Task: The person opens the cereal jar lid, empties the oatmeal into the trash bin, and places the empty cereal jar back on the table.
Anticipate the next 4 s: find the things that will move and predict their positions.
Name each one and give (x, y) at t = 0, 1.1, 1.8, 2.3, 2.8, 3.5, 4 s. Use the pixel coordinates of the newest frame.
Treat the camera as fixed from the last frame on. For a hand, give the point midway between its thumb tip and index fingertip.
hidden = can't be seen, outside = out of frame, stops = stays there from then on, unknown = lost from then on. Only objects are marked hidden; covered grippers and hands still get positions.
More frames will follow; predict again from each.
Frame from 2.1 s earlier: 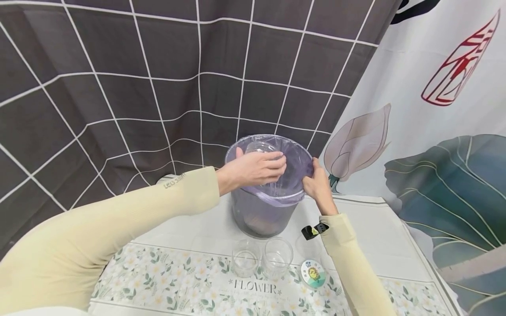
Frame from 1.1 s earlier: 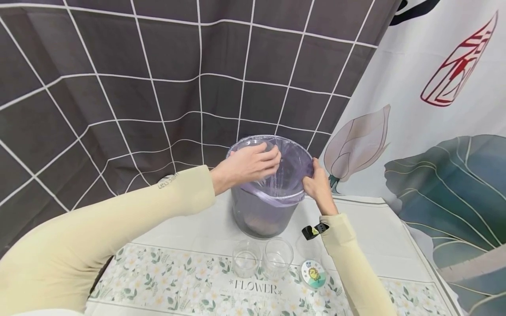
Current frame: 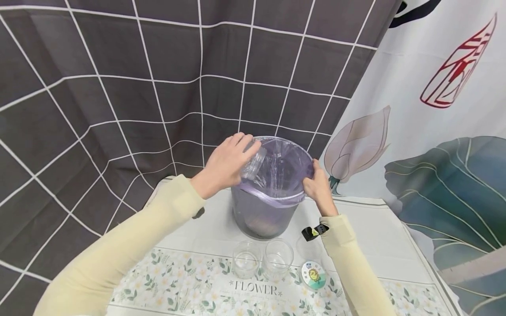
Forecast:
clear plastic cereal jar: (251, 161) (247, 166) (241, 171) (238, 178) (234, 189) (228, 206) (224, 216)
left hand: (251, 156) (250, 167) (247, 172) (244, 180) (241, 189) (236, 206) (231, 215)

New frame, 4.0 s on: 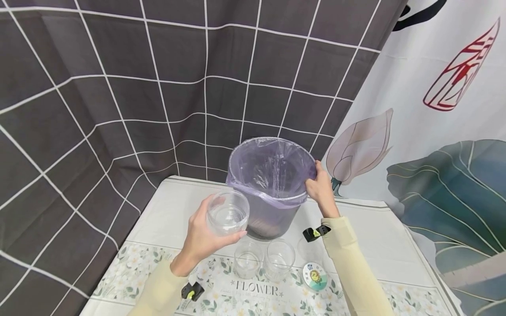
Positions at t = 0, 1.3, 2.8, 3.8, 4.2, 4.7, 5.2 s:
clear plastic cereal jar: (228, 215) (225, 229) (221, 249) (219, 255) (218, 257) stops
left hand: (234, 215) (230, 228) (227, 249) (223, 256) (223, 258) stops

